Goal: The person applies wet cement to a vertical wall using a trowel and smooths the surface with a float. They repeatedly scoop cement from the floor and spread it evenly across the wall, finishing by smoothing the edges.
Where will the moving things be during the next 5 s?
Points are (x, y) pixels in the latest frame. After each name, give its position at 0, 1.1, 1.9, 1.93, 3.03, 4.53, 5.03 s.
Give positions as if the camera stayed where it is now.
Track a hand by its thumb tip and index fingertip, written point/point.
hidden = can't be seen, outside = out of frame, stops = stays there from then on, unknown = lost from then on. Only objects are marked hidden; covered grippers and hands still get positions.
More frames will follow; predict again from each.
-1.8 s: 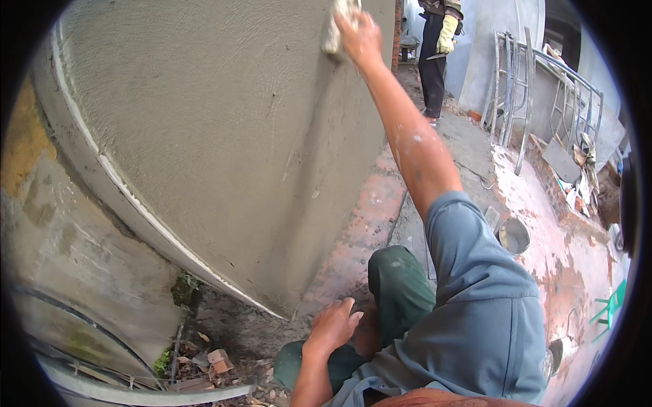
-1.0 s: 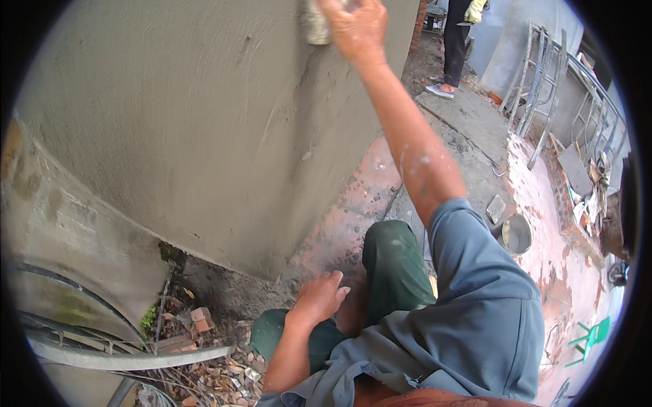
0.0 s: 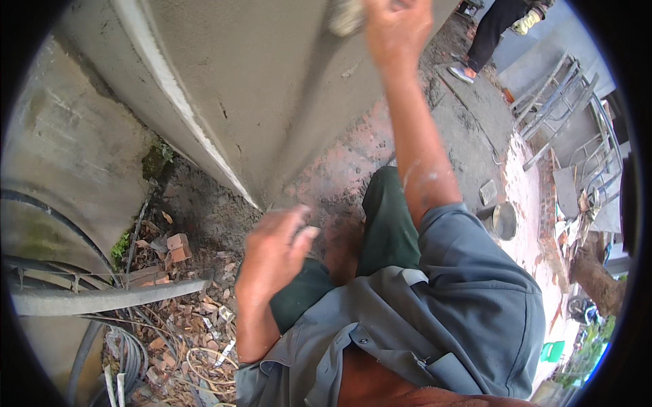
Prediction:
white rectangular plastering float: (348, 15) (314, 114) (289, 171) (286, 177) (270, 207) outside (392, 25)
left hand: (306, 233)/(302, 214) (213, 155)/(210, 162) (224, 155)/(219, 164) (224, 155)/(219, 164) (224, 153)/(214, 164) (222, 156)/(208, 169) (209, 160)/(207, 165)
right hand: outside (293, 123)/(334, 101) (294, 155)/(297, 169) (293, 160)/(293, 172) (278, 193)/(270, 202) outside (379, 32)/(405, 28)

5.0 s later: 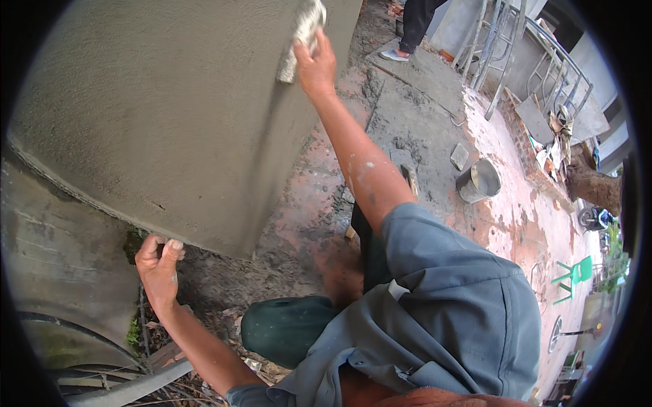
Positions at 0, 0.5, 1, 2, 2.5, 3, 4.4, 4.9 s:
white rectangular plastering float: (302, 39) (307, 71) (293, 120) (273, 204) (271, 213) (242, 216) (456, 159) (444, 158)
pointed steel trowel with wooden handle: (352, 230) (352, 230) (352, 230) (352, 230) (352, 230) (352, 230) (346, 211) (360, 157)
left hand: (175, 239)/(176, 243) (172, 248)/(171, 249) (172, 245)/(172, 242) (183, 239)/(176, 242) (184, 236)/(179, 244) (182, 232)/(180, 242) (350, 229)/(340, 224) (363, 168)/(351, 170)
right hand: (291, 51)/(316, 36) (302, 70)/(316, 67) (282, 64)/(305, 45) (279, 188)/(281, 193) (275, 200)/(275, 208) (246, 200)/(258, 204) (457, 156)/(456, 163) (448, 156)/(446, 160)

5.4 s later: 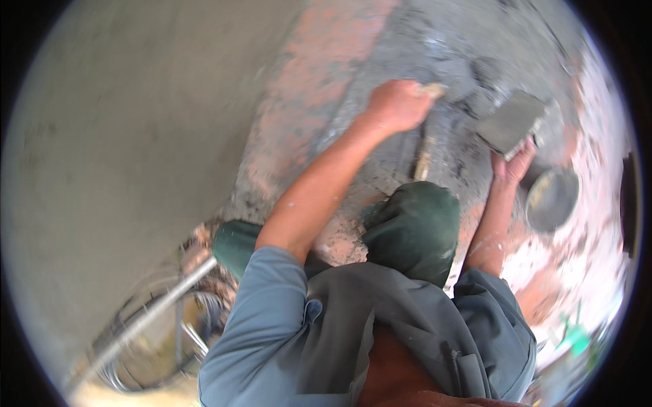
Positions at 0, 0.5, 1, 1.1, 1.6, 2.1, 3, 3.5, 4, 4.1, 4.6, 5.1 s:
white rectangular plastering float: (511, 123) (468, 51) outside outside (220, 137) (232, 157) (262, 124) (265, 119) (266, 115) (266, 115) (254, 130) (202, 181)
pointed steel trowel with wooden handle: (451, 92) (419, 55) (173, 200) (147, 227) (171, 249) (173, 236) (178, 229) (127, 284) (144, 276) (134, 286) (95, 350) (179, 271)
left hand: (431, 98)/(413, 102) (401, 123)/(375, 107) (213, 200)/(202, 191) (184, 224)/(177, 215) (196, 266)/(186, 255) (191, 244)/(174, 244) (200, 248)/(197, 252) (154, 297)/(162, 296) (168, 287)/(171, 289) (157, 298)/(163, 299) (116, 350)/(121, 335) (196, 288)/(186, 281)
right hand: (527, 135)/(516, 117) (484, 53)/(460, 28) unknown

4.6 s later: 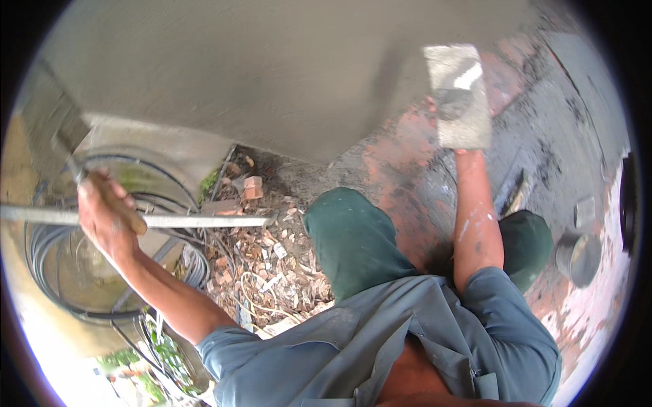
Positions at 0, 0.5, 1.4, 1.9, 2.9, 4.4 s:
white rectangular plastering float: (457, 97) (407, 95) (457, 89) (460, 87) (464, 84) (479, 81)
pointed steel trowel with wooden handle: (63, 142) (357, 129) (120, 124) outside (449, 61) hidden
left hand: (91, 178)/(117, 176) (330, 180)/(317, 165) (167, 158)/(166, 161) outside/(342, 3) (418, 98)/(406, 79) unknown
right hand: (487, 99)/(451, 76) (443, 91)/(422, 79) (486, 90)/(460, 60) (488, 90)/(466, 59) (501, 93)/(480, 74) (504, 90)/(479, 60)

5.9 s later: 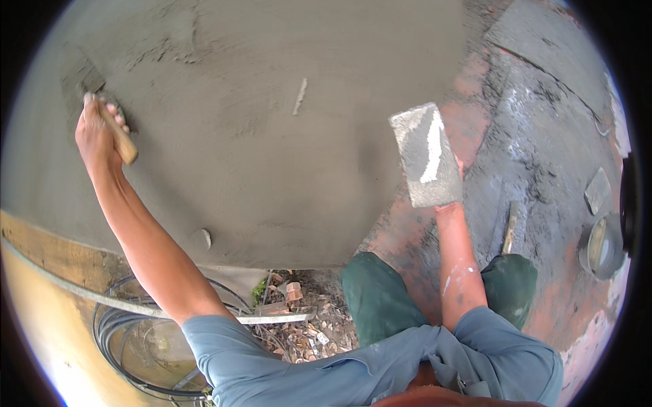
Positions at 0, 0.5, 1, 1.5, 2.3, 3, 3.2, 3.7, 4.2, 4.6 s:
white rectangular plastering float: (426, 156) (432, 148) (425, 156) (425, 144) (117, 85) (125, 79) (119, 86) (123, 84) (147, 51) (179, 46)
pointed steel trowel with wooden handle: (90, 92) (395, 205) (299, 70) (227, 193) (150, 269) (158, 253) (156, 254) (154, 256) stops
left hand: (99, 88)/(115, 96) (375, 235)/(367, 222) (319, 92)/(315, 104) (259, 213)/(257, 223) (180, 260)/(182, 259) (187, 251)/(190, 251) (186, 250)/(189, 251) (185, 252)/(186, 254) stops
right hand: (450, 151)/(429, 137) (468, 152)/(442, 140) (454, 156)/(436, 147) (443, 145)/(430, 133) (106, 83)/(86, 59) (111, 86)/(95, 58) (109, 85)/(96, 57) (128, 83)/(104, 57) (133, 48)/(117, 17) (164, 39)/(152, 6)

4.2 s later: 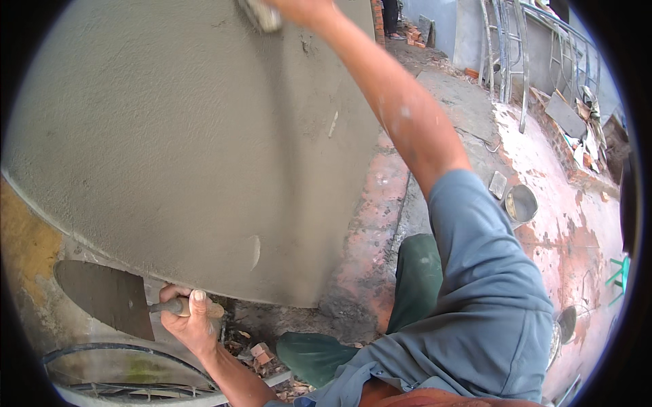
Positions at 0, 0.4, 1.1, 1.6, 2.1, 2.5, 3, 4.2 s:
white rectangular plastering float: (261, 13) (282, 33) (275, 27) (303, 52) (325, 74) (286, 141) (319, 133) (272, 259)
pointed steel trowel with wooden handle: (130, 305) (129, 306) (125, 305) (126, 301) (123, 301) (123, 305) (118, 306) (133, 285)
left hand: (196, 289)/(189, 295) (199, 291)/(187, 296) (199, 293)/(189, 298) (201, 289)/(189, 293) (199, 289)/(188, 293) (191, 294)/(180, 295) (193, 297)/(180, 296) (202, 276)/(194, 280)
right hand: outside (282, 18)/outside (270, 5)/outside outside (320, 65)/(337, 58) (284, 173)/(296, 130) (314, 139)/(330, 131) (277, 293)/(286, 252)

